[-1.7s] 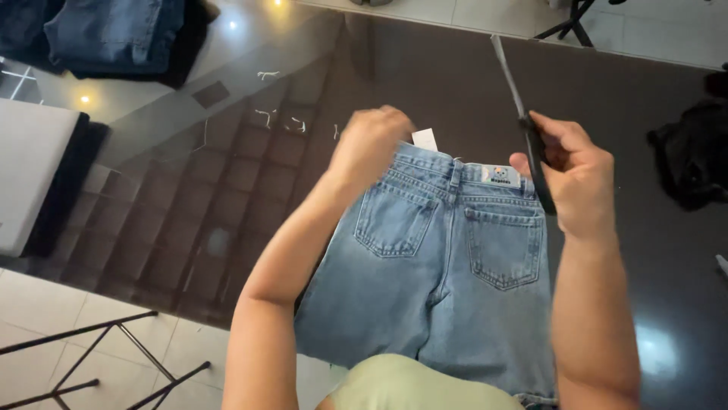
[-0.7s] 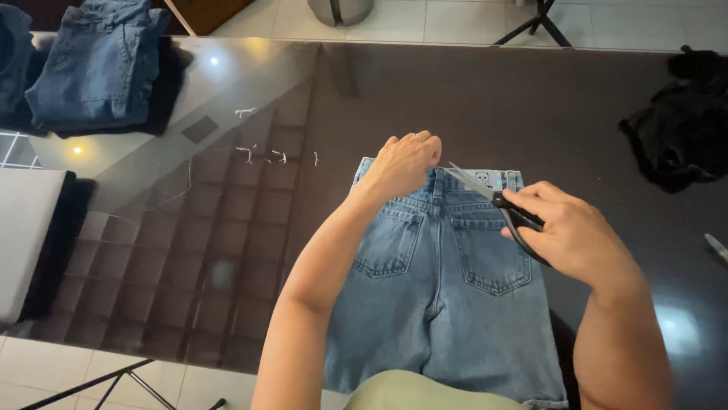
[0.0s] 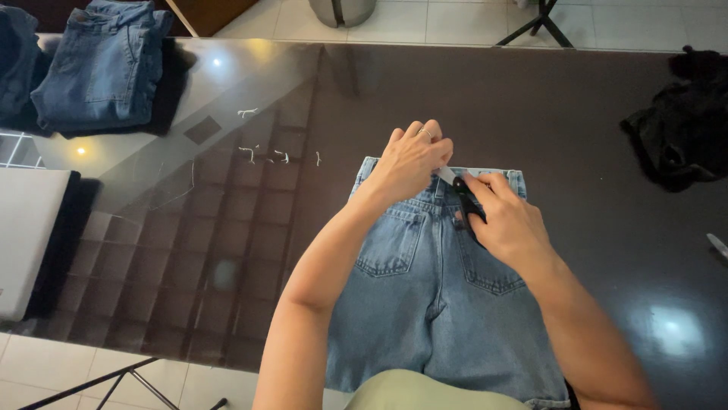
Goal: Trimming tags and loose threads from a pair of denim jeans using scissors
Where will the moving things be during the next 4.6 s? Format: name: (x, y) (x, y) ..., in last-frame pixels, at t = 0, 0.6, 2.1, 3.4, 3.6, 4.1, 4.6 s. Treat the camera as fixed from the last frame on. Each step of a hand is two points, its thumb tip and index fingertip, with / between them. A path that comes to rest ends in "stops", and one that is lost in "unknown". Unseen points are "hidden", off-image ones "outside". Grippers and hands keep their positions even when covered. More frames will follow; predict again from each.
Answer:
black-handled scissors: (461, 188) (511, 176) (585, 222) (545, 219) (551, 209) (590, 199) (584, 220)
left hand: (438, 162)/(437, 165) (309, 124)/(311, 115) (493, 169)/(496, 181) (509, 174)/(499, 176) (506, 172)/(495, 177) (347, 125)/(344, 125) (385, 166)/(406, 149)
right hand: (470, 219)/(464, 180) (508, 208)/(515, 166) (583, 244)/(575, 217) (543, 228)/(528, 216) (549, 218)/(530, 210) (588, 212)/(574, 203) (578, 247)/(576, 213)

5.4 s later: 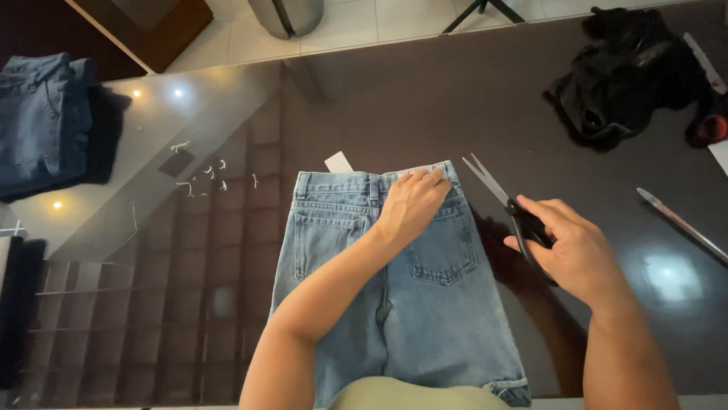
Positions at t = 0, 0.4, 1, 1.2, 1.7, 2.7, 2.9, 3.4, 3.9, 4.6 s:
black-handled scissors: (514, 210) (518, 208) (518, 221) (513, 227) (499, 227) (519, 217) (514, 218) (520, 224) (531, 227) (510, 238)
left hand: (417, 190)/(433, 198) (434, 180)/(433, 186) (427, 178)/(433, 194) (426, 178)/(439, 189) (426, 178)/(438, 188) (182, 192)/(184, 180) (192, 180)/(190, 178) (407, 193)/(411, 198) (451, 192)/(449, 201) (453, 189)/(453, 198)
right hand: (510, 245)/(518, 198) (516, 244)/(522, 199) (522, 254)/(519, 213) (531, 256)/(517, 220) (521, 254)/(505, 222) (529, 249)/(524, 211) (525, 251)/(520, 212) (534, 256)/(526, 218) (551, 261)/(537, 224) (525, 267)/(512, 232)

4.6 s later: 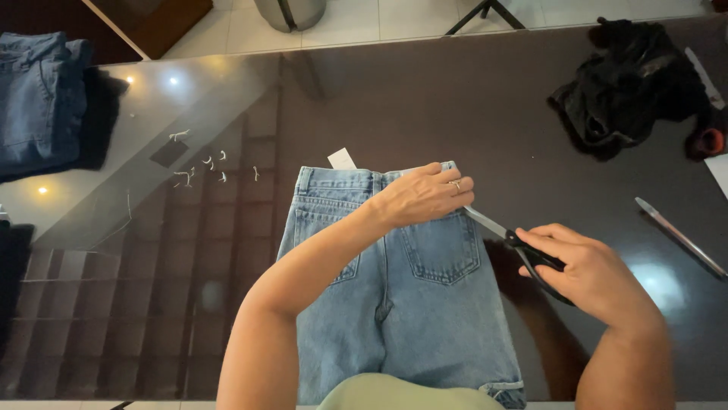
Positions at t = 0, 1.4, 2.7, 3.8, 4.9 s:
black-handled scissors: (514, 239) (515, 217) (411, 218) (409, 223) (408, 224)
left hand: (460, 188)/(459, 197) (294, 165)/(312, 138) (379, 198)/(367, 176) (381, 206)/(360, 196) (382, 210)/(363, 202)
right hand: (529, 268)/(517, 233) (521, 245)/(519, 206) (397, 254)/(417, 198) (396, 254)/(408, 201) (398, 255)/(408, 202)

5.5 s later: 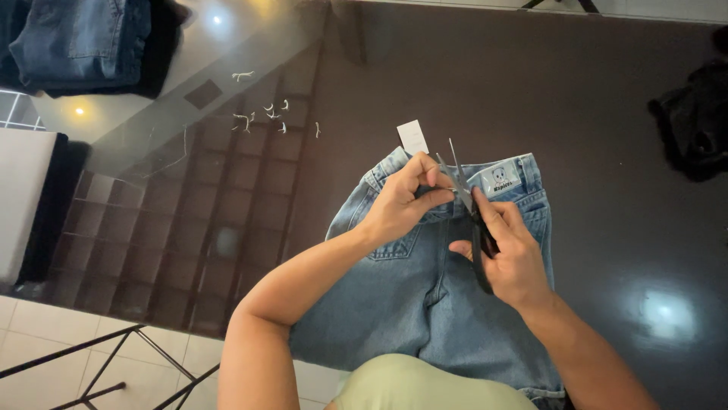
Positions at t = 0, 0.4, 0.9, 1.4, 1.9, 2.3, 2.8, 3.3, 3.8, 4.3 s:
black-handled scissors: (474, 214) (474, 213) (474, 213) (494, 194) (506, 182) (497, 186) (492, 183) (492, 184) (491, 185) (502, 216)
small white thread scrap: (454, 190) (454, 190) (455, 191) (448, 109) (250, 105) stops
left hand: (453, 195)/(433, 186) (453, 195)/(433, 186) (454, 195)/(434, 187) (430, 158)/(437, 138) (413, 97)/(423, 80) (420, 63)/(411, 34) (232, 106)/(240, 87) (402, 179)/(396, 180) (421, 198)/(413, 196) (401, 183)/(404, 192)
right hand: (452, 245)/(478, 191) (452, 244)/(478, 190) (451, 242)/(477, 190) (469, 219)/(496, 176) (482, 207)/(509, 174) (479, 217)/(503, 175) (475, 213)/(498, 175) (471, 210)/(497, 176) (473, 212)/(494, 175) (500, 252)/(501, 201)

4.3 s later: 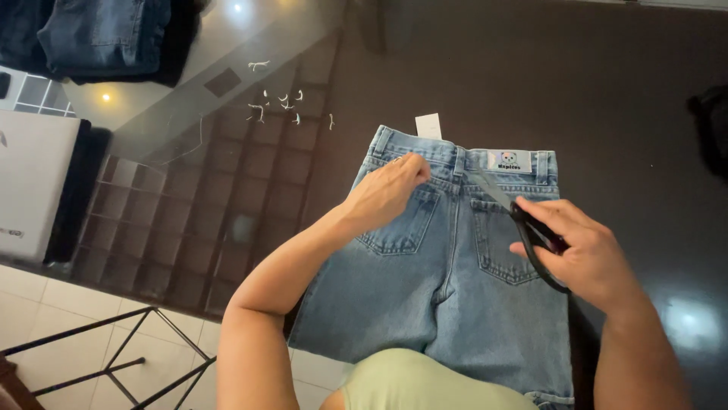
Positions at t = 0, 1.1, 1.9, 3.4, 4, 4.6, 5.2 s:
black-handled scissors: (520, 215) (492, 226) (490, 228) (494, 234) (488, 232) (508, 227) (524, 220)
left hand: (416, 177)/(418, 187) (421, 197)/(427, 191) (434, 181)/(429, 191) (426, 176)/(422, 193) (430, 179)/(425, 191) (397, 167)/(403, 162) (298, 123)/(317, 100)
right hand: (516, 253)/(519, 199) (521, 256)/(495, 221) (510, 256)/(495, 221) (516, 264)/(501, 228) (512, 262)/(496, 226) (528, 259)/(515, 219) (534, 253)/(531, 211)

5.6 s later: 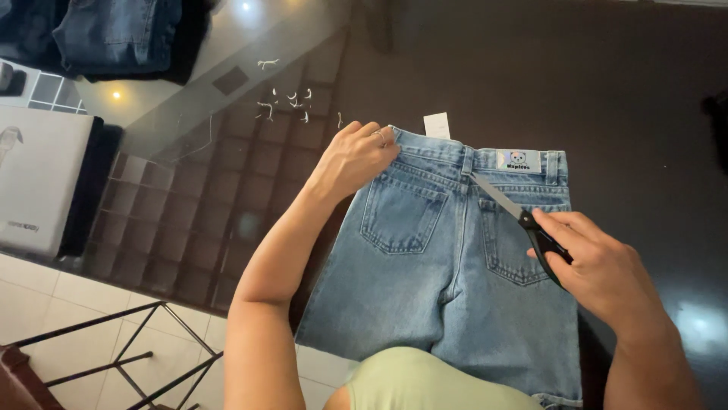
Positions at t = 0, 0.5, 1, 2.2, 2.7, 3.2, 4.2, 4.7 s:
black-handled scissors: (528, 221) (511, 218) (468, 198) (495, 176) (548, 222) (573, 230) (560, 245) (527, 275)
left hand: (372, 143)/(379, 160) (378, 140)/(382, 145) (387, 145)/(380, 143) (275, 119)/(290, 103) (434, 170)/(454, 171) (454, 191)/(469, 200) (467, 187)/(465, 192) (473, 185)/(470, 192)
right hand: (541, 253)/(535, 211) (526, 249)/(518, 210) (489, 228)/(471, 187) (499, 208)/(501, 168) (557, 253)/(555, 214) (572, 265)/(581, 223) (585, 281)/(565, 238) (545, 288)/(504, 284)

